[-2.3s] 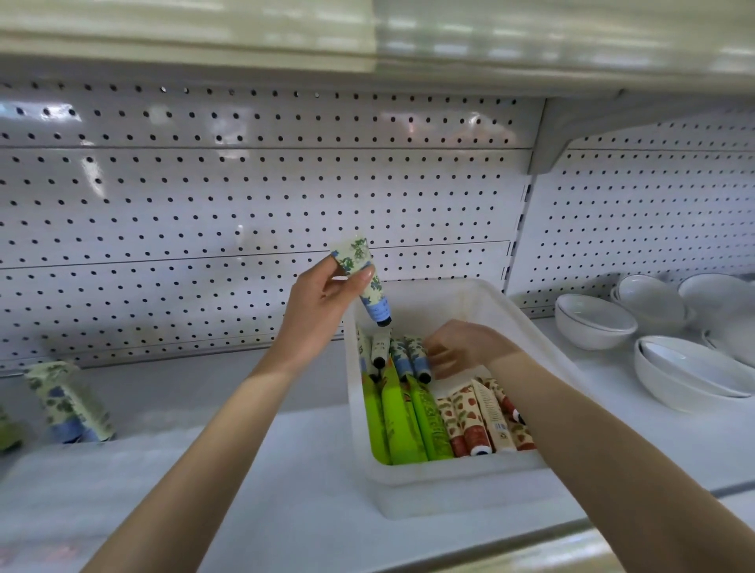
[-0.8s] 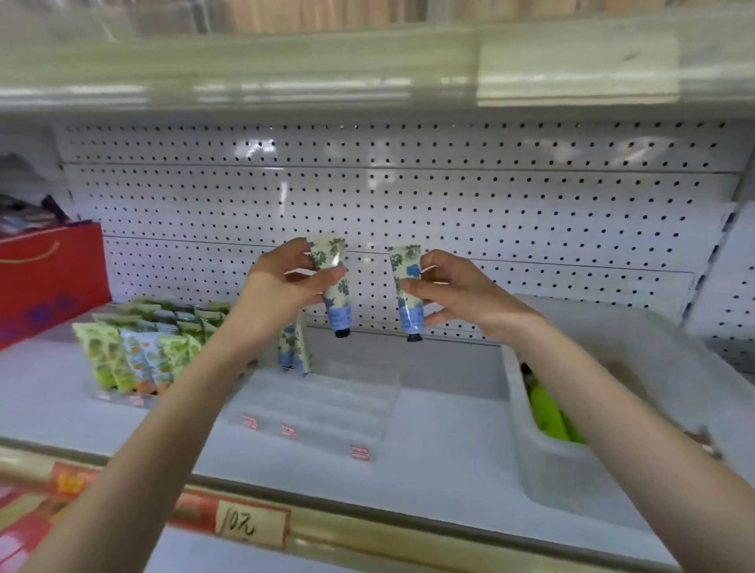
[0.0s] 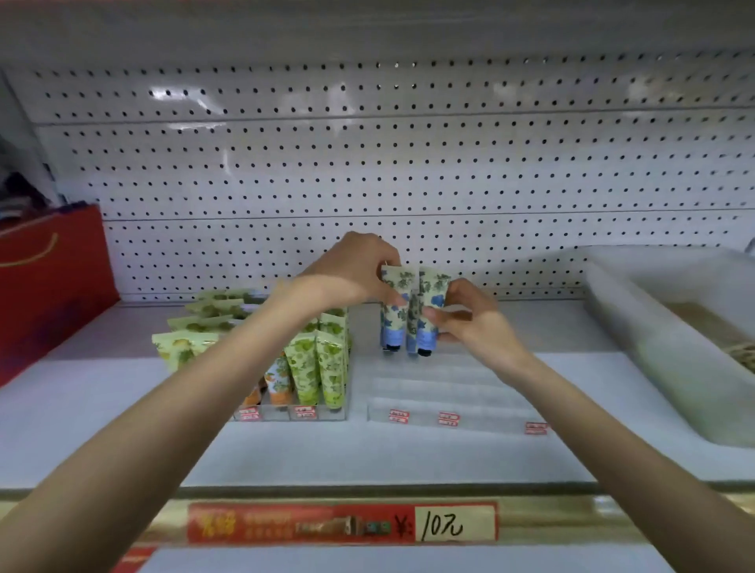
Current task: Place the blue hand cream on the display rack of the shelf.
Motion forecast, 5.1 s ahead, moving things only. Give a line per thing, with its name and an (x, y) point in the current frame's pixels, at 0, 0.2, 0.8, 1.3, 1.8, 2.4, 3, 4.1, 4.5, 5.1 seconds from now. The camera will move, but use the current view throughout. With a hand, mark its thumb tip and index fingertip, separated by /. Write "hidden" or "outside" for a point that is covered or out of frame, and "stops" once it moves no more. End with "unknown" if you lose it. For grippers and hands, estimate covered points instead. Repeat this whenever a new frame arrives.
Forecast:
blue floral hand cream tube: (395, 307) (395, 319) (389, 333) stops
blue floral hand cream tube: (431, 311) (427, 321) (416, 337) stops
blue floral hand cream tube: hidden hidden hidden hidden hidden hidden hidden (646, 307) (652, 260) (681, 215)
left hand: (410, 300)/(399, 281) (406, 310)/(402, 284) (391, 327)/(387, 302) (391, 327)/(390, 305) (390, 320)/(386, 303) (422, 234)/(408, 203) (560, 270)/(531, 224) (667, 267)/(632, 246) (655, 250)/(627, 242) (684, 207)/(682, 214)
right hand: (425, 308)/(434, 303) (422, 320)/(431, 313) (409, 339)/(419, 325) (410, 338)/(420, 325) (411, 340)/(420, 325) (501, 275)/(509, 240) (659, 278)/(662, 235) (649, 325)/(653, 327) (651, 279)/(645, 272) (687, 223)/(655, 230)

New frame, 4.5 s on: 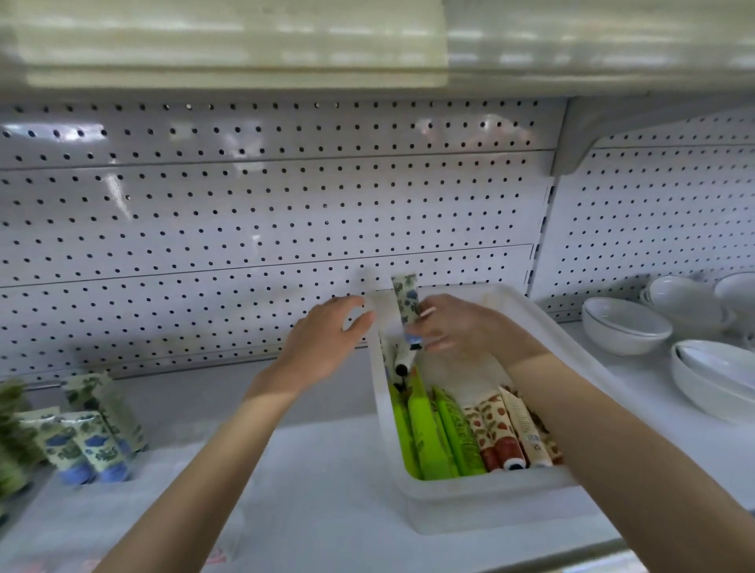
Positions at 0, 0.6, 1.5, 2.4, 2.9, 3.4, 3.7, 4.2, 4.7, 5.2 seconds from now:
blue floral hand cream tube: (408, 310) (376, 274) (354, 301) (321, 323) (184, 358) outside outside (1, 471) (9, 489) (27, 481)
blue floral hand cream tube: hidden (438, 359) (416, 354) (400, 299) (340, 298) (115, 369) (70, 425) (50, 464) (37, 487) (51, 485)
left hand: (374, 309)/(367, 296) (379, 266)/(375, 274) (358, 291)/(354, 297) (321, 309)/(319, 314) (182, 346)/(180, 345) outside outside (3, 455)/(5, 422) (18, 469)/(9, 440) (24, 461)/(34, 425)
right hand: (404, 331)/(406, 321) (386, 282)/(373, 287) (414, 367)/(417, 347) (399, 294)/(390, 284) (326, 295)/(306, 283) (120, 354)/(114, 363) (68, 419)/(88, 412) (47, 462)/(65, 443) (38, 479)/(57, 457) (48, 483)/(78, 452)

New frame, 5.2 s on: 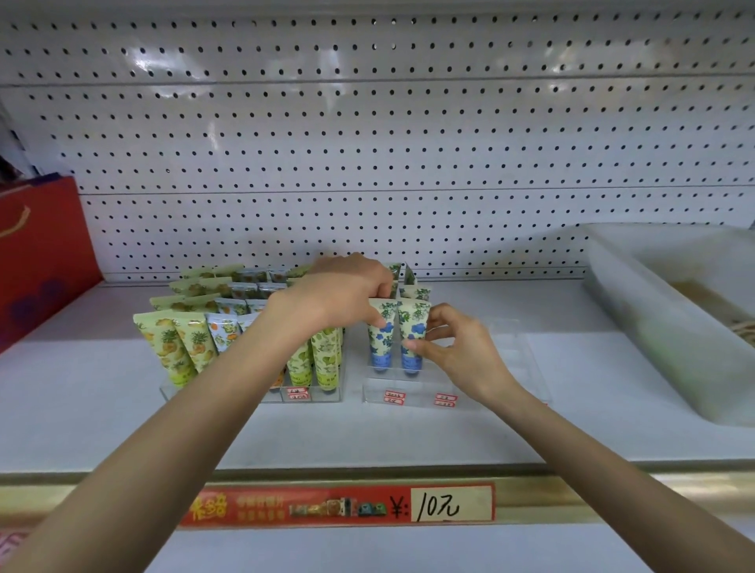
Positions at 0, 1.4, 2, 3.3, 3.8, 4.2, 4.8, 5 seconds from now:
blue floral hand cream tube: hidden hidden (703, 285) (679, 229) (693, 189) (692, 178) (677, 201) (684, 202)
blue floral hand cream tube: hidden hidden (630, 290) (630, 290) (630, 290) (630, 290) (629, 269) (639, 243)
left hand: (390, 317)/(384, 293) (583, 239)/(555, 186) (665, 250)/(630, 215) (657, 215)/(621, 210) (671, 194)/(660, 190) (647, 169)/(643, 168) (633, 190)/(632, 187) (638, 192)/(637, 188)
right hand: (401, 337)/(414, 319) (671, 257)/(687, 207) (712, 257)/(701, 227) (635, 255)/(637, 252) (625, 228)/(626, 212) (626, 228)/(617, 223) (610, 264)/(606, 271) (628, 237)/(614, 236)

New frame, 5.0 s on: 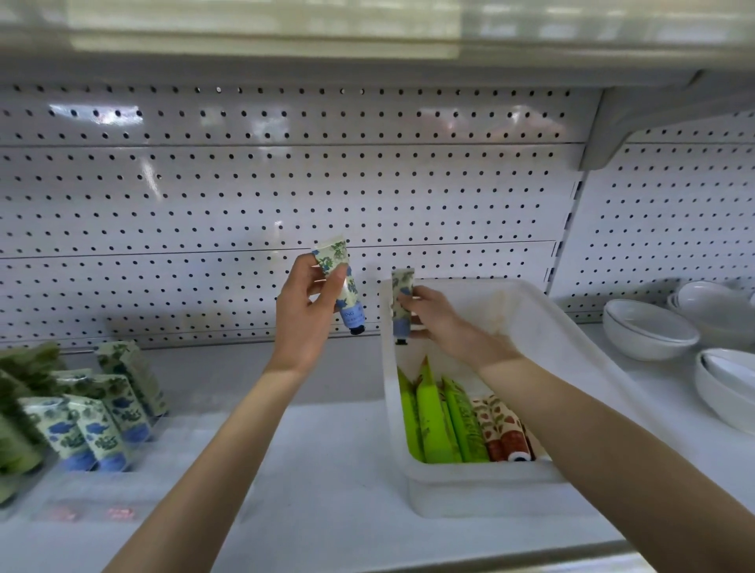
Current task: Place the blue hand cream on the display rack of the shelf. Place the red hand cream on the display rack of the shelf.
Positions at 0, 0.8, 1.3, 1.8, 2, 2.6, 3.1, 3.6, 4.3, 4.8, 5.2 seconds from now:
blue floral hand cream tube: (341, 285) (66, 344) outside outside outside outside outside (65, 459) (76, 464) stops
blue floral hand cream tube: (402, 306) (322, 280) (67, 419) (6, 464) (25, 469) (32, 468) stops
left hand: (341, 266)/(339, 262) (61, 306)/(49, 310) outside outside outside outside outside outside outside outside/(29, 293) (218, 328)/(228, 274)
right hand: (400, 298)/(394, 297) (321, 267)/(313, 265) (68, 404)/(63, 396) (9, 458)/outside (19, 463)/(21, 464) outside outside (49, 468)/(67, 451) (58, 468)/(84, 444) (181, 351)/(217, 297) (413, 337)/(438, 295)

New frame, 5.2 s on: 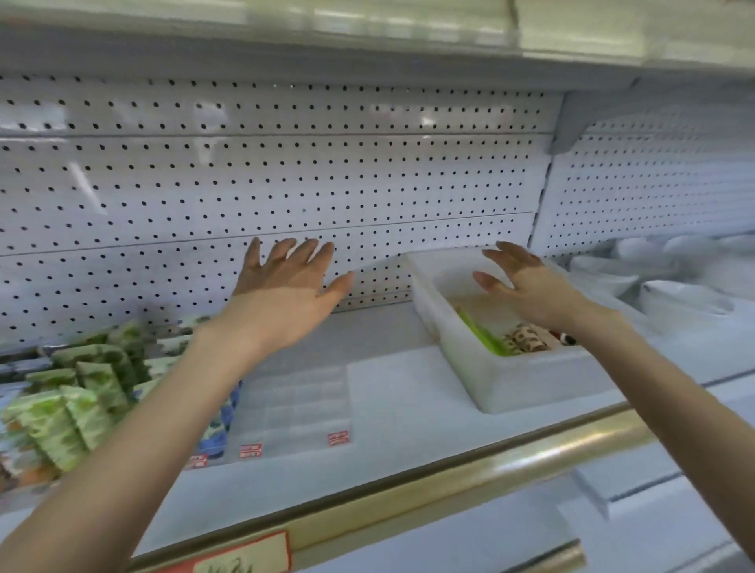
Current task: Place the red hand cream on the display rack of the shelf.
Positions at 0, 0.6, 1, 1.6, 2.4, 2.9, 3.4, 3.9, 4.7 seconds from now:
red strawberry hand cream tube: hidden hidden (541, 332) (574, 302) (554, 263) (555, 262) (492, 260) (356, 278) (64, 305)
red strawberry hand cream tube: hidden hidden hidden hidden (540, 340) (540, 335) (508, 274) (422, 273) (261, 330)
left hand: (349, 271)/(333, 235) (503, 281)/(474, 258) (527, 282)/(498, 264) (528, 275)/(500, 281) (530, 282)/(515, 274) (523, 276)/(511, 263) (448, 265)/(446, 254) (337, 282)/(329, 264) (145, 302)/(130, 282)
right hand: (476, 274)/(481, 246) (519, 332)/(516, 317) (514, 344)/(512, 324) (529, 296)/(526, 288) (526, 342)/(533, 327) (554, 350)/(521, 327) (509, 283)/(490, 260) (421, 284)/(415, 267) (254, 344)/(264, 326)

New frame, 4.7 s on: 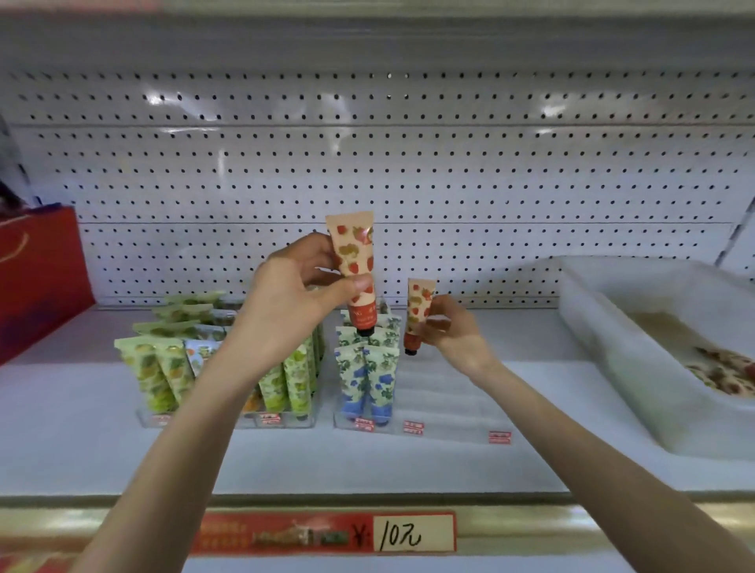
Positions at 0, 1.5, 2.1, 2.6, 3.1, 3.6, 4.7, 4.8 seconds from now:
red strawberry hand cream tube: (356, 272) (414, 272) (436, 323) (435, 329) stops
red strawberry hand cream tube: (418, 315) (409, 328) stops
left hand: (369, 276)/(359, 256) (426, 277)/(414, 257) (402, 339)/(381, 284) (397, 351)/(378, 294) (437, 305)/(403, 254) (557, 294)/(516, 253) outside/(683, 292) outside/(690, 292)
right hand: (411, 327)/(421, 312) (411, 298)/(414, 291) (428, 332)/(435, 320) (429, 346)/(437, 328) (478, 306)/(482, 270) (631, 313)/(634, 265) (731, 390)/(713, 367) (728, 388)/(727, 379)

